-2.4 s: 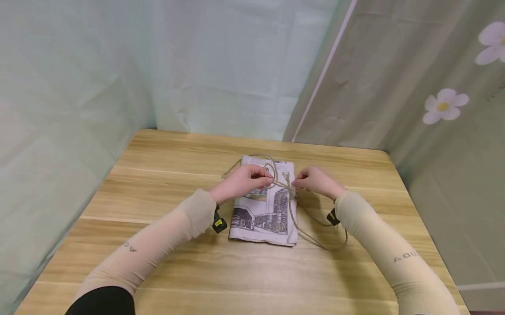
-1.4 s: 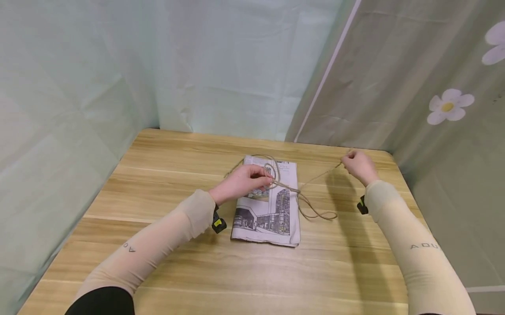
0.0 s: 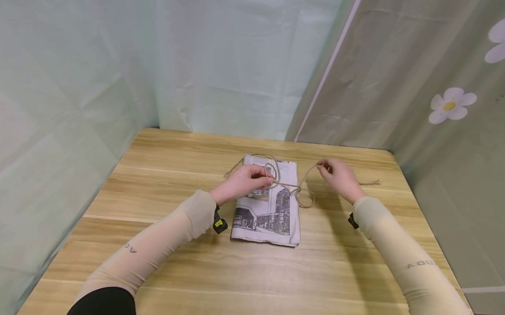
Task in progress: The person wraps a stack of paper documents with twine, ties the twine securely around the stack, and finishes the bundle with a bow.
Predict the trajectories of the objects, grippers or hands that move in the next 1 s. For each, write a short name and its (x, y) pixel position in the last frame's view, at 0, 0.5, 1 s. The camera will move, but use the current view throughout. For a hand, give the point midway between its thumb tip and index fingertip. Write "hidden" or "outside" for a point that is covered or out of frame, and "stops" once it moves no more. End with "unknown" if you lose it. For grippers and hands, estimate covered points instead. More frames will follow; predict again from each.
right hand: (309, 167) (344, 164) (346, 164)

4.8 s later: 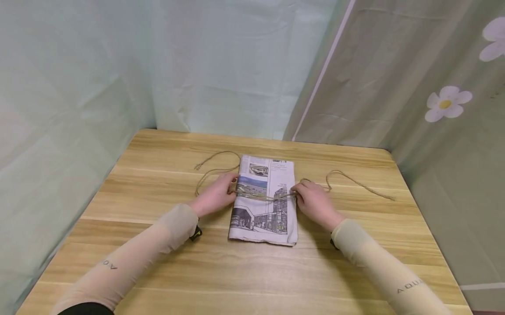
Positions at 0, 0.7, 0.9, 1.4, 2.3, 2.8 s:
left hand: (228, 185) (232, 193) (230, 193) (223, 191) (225, 200) (235, 231)
right hand: (286, 193) (287, 192) (285, 191) (293, 196) (291, 195) (277, 178)

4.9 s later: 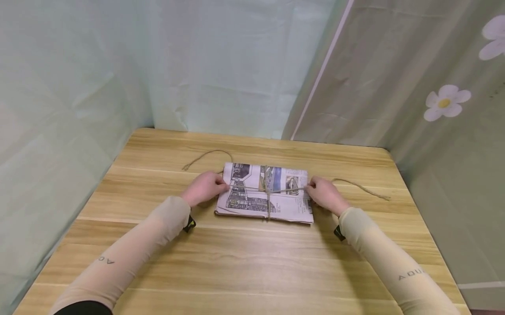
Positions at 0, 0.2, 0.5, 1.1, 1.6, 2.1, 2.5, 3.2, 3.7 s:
left hand: (218, 191) (218, 188) (215, 182) (219, 182) (215, 176) (216, 183) (214, 181) stops
right hand: (299, 189) (300, 191) (300, 191) (298, 184) (300, 181) (298, 185) (299, 186) (297, 190) (302, 180)

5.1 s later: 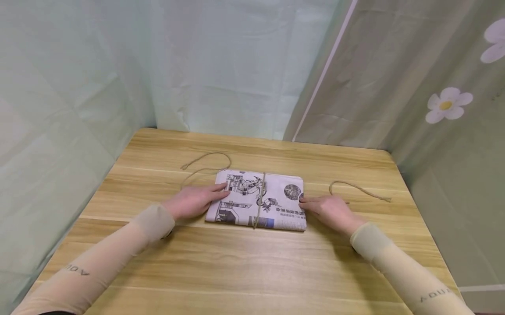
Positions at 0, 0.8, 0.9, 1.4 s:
left hand: (215, 197) (195, 184) (191, 176) (192, 169)
right hand: (296, 208) (299, 196) (298, 190) (285, 176)

